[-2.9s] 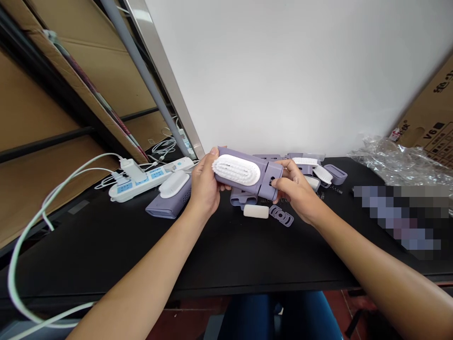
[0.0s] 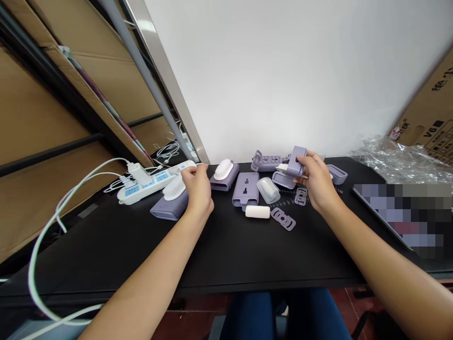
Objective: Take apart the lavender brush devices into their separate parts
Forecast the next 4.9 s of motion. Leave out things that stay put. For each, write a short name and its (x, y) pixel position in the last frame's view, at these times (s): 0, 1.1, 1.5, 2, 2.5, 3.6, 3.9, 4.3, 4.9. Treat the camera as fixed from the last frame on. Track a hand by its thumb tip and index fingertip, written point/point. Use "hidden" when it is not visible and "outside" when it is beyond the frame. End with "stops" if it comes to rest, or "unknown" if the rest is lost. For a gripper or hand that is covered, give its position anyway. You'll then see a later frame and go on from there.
lavender perforated brush housing: (225, 178) (225, 178) (225, 178) (225, 178) (225, 178) (227, 174) (223, 168) (241, 158) (229, 160)
white oval brush head: (223, 169) (223, 169) (223, 169) (223, 169) (223, 169) (224, 170) (217, 163) (229, 152) hidden
lavender end cap: (297, 161) (283, 157) (290, 154) (268, 176) (295, 157) (289, 164) (283, 170) (286, 173) (299, 198)
metal coil spring: (275, 161) (252, 150) (262, 148) (231, 164) (207, 145) hidden hidden hidden hidden
small lavender slotted pusher plate: (257, 160) (253, 178) (251, 186) stops
left hand: (207, 163)/(199, 168) (224, 155)/(233, 162) (244, 169)/(241, 160) (253, 176)/(255, 170) (226, 158)/(229, 158) (233, 180)/(219, 164) (228, 173)/(210, 158) (233, 162)/(231, 151) (211, 149)/(238, 155)
right hand: (297, 156)/(297, 154) (286, 169)/(283, 148) (287, 166)/(291, 144) (263, 189)/(268, 169) (292, 157)/(297, 145) (286, 169)/(286, 160) (283, 175)/(282, 165) stops

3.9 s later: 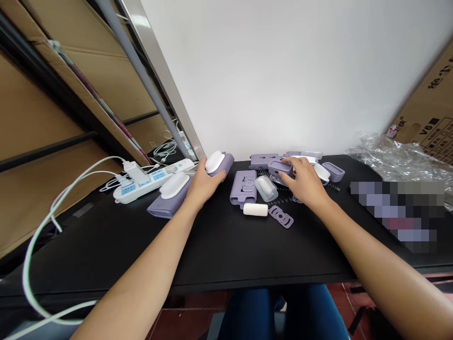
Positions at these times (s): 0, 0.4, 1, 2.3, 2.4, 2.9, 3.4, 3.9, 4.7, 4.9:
lavender perforated brush housing: (221, 166) (238, 155) (226, 157) (266, 167) (264, 171) (283, 171) (267, 198) (251, 187) (271, 225) (242, 195)
white oval brush head: (214, 161) (226, 149) hidden (273, 160) (276, 160) (295, 154) (278, 184) (266, 176) (267, 190) (260, 186)
lavender end cap: (280, 167) (283, 170) (295, 194) stops
left hand: (226, 171)/(208, 156) (231, 159)/(228, 149) (207, 146)/(235, 153) (253, 177)/(261, 168) (256, 183)/(263, 165) (255, 189)/(257, 151) (249, 182)/(263, 174) (269, 208)/(237, 161) unknown
right hand: (281, 173)/(280, 163) (280, 169)/(280, 161) (280, 171)/(279, 164) (286, 151)/(278, 158) (283, 153)/(275, 160) (281, 162)/(275, 166) (270, 165)/(263, 166) (269, 168)/(258, 159) (265, 179)/(250, 184) (257, 183)/(244, 183)

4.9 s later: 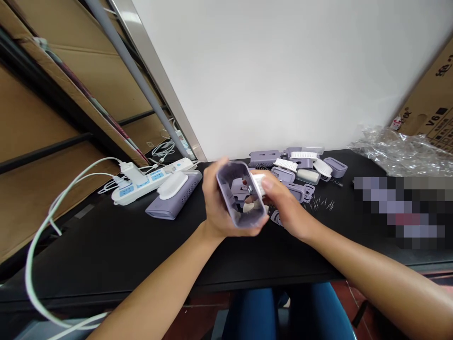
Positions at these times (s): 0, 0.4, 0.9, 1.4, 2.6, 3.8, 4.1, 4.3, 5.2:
lavender perforated brush housing: (241, 195) (236, 182) (242, 184) (238, 184) (213, 179) (216, 187) stops
white oval brush head: (259, 184) (254, 188) (256, 192) (257, 190) (298, 155) (282, 177) stops
lavender brush housing with white bristle head: (173, 194) (173, 194) (173, 194) (173, 194) (173, 194) (180, 190) (185, 161) (206, 165) (237, 179)
clear plastic roller cover: hidden hidden hidden hidden hidden hidden (199, 151) (232, 153) (267, 172)
white ribbed roller: hidden hidden hidden hidden hidden hidden (199, 149) (233, 152) (269, 168)
left hand: (265, 216)/(226, 163) (240, 188)/(239, 146) (245, 186)/(246, 148) (244, 180)/(248, 148) (218, 161)/(215, 163) (200, 182)/(182, 163) (205, 169)/(179, 140) (227, 172)/(213, 133) (246, 185)/(253, 162)
right hand: (256, 181)/(243, 181) (248, 207)/(249, 186) (246, 209)/(253, 189) (246, 206)/(254, 189) (290, 157)/(294, 149) (289, 164)/(288, 157) (288, 164)/(285, 160) (278, 166)/(277, 154) (260, 176)/(260, 166)

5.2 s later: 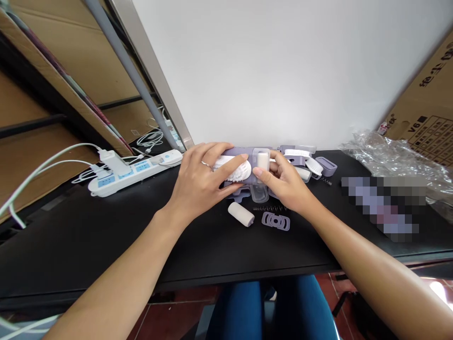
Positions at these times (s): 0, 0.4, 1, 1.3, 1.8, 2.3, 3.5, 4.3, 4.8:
lavender brush housing with white bristle head: (230, 165) (225, 168) (208, 159) (206, 159) (218, 163) (229, 160) (225, 163) (224, 164) (219, 165)
clear plastic roller cover: (261, 164) (258, 164) (277, 159) stops
white ribbed roller: (263, 162) (259, 163) (239, 152) (241, 152) (255, 166) (266, 171) (259, 177) (259, 180) (252, 186)
left hand: (238, 179)/(246, 155) (231, 174)/(235, 146) (226, 168)/(219, 137) (228, 169)/(220, 137) (233, 173)/(234, 150) (232, 175)/(243, 163) (201, 143)/(209, 139) (202, 146)/(208, 137) (194, 142)/(208, 141)
right hand: (253, 170)/(254, 160) (254, 168)/(259, 153) (272, 166)/(277, 153) (276, 160)/(278, 152) (258, 168)/(251, 157) (257, 174)/(242, 162) (244, 186)/(242, 156) (248, 190)/(238, 157) (246, 196)/(235, 159)

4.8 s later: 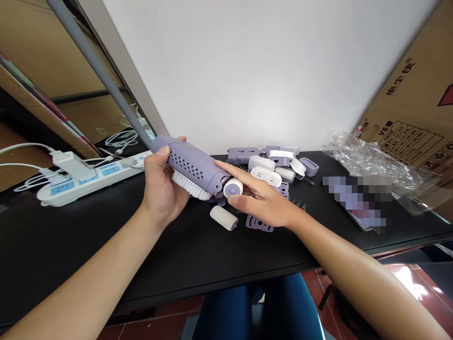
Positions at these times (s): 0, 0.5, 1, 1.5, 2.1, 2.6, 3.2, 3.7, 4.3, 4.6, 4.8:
lavender brush housing with white bristle head: (194, 168) (180, 158) (176, 157) (176, 157) (191, 160) (199, 163) (203, 167) (208, 172) (210, 173) (218, 176) (225, 176)
white ribbed roller: (233, 189) (232, 176) (288, 155) (281, 169) hidden hidden hidden hidden hidden hidden hidden
lavender end cap: (162, 146) (144, 143) (139, 142) (137, 142) (153, 140) (164, 143) (175, 140) (187, 141) (191, 142) (199, 142) (205, 139)
left hand: (167, 143)/(185, 142) (151, 136)/(165, 141) (147, 136)/(164, 140) (146, 135)/(163, 139) (157, 134)/(177, 139) (166, 138)/(184, 141) (169, 137)/(196, 142) (177, 142)/(209, 146) (182, 143)/(203, 145) (190, 149)/(213, 151) (193, 153)/(224, 158)
right hand: (226, 200)/(215, 161) (231, 187)/(222, 171) (286, 161)/(285, 144) (282, 170)/(278, 157) (247, 175)/(245, 161) (242, 176)/(241, 170) (234, 183)/(236, 188) (234, 191)/(239, 194) (226, 204)/(227, 161) (230, 202)/(229, 157) (238, 199)/(235, 151)

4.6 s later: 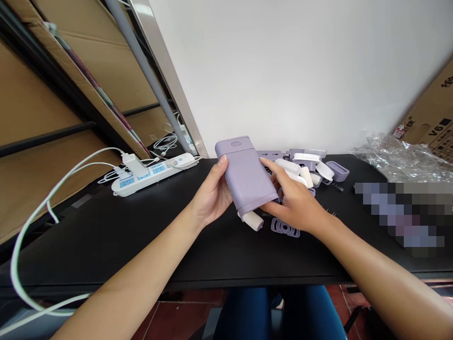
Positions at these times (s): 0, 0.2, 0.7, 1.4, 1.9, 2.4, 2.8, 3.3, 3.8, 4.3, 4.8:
lavender brush housing with white bristle head: (248, 178) (254, 178) (249, 177) (236, 177) (242, 173) (244, 171) (241, 170) (243, 169) (223, 159) (204, 155) (193, 176)
lavender end cap: (234, 146) (239, 144) (240, 143) (236, 143) (273, 175) (274, 180) (274, 178) (275, 179) (291, 168) (314, 147) (301, 155)
metal coil spring: hidden hidden hidden hidden hidden hidden hidden hidden (268, 160) (281, 151) (273, 157)
small lavender slotted pusher plate: hidden hidden hidden hidden hidden hidden hidden hidden hidden (257, 153) (248, 165)
left hand: (227, 152)/(244, 154) (230, 156)/(253, 161) (228, 154)/(249, 156) (230, 160)/(235, 152) (256, 187)/(264, 164) (254, 187)/(268, 168) (251, 182)/(267, 170) (253, 185)/(271, 172) (233, 172)/(243, 154) (217, 163)/(205, 138) (208, 162)/(199, 155)
right hand: (258, 203)/(258, 160) (265, 200)/(264, 154) (256, 207)/(260, 156) (270, 175)/(268, 156) (272, 169)/(274, 179) (269, 180)/(270, 180) (269, 179)/(273, 179) (272, 180)/(275, 179) (287, 167)/(282, 166) (314, 143)/(312, 154) (299, 148)/(299, 159)

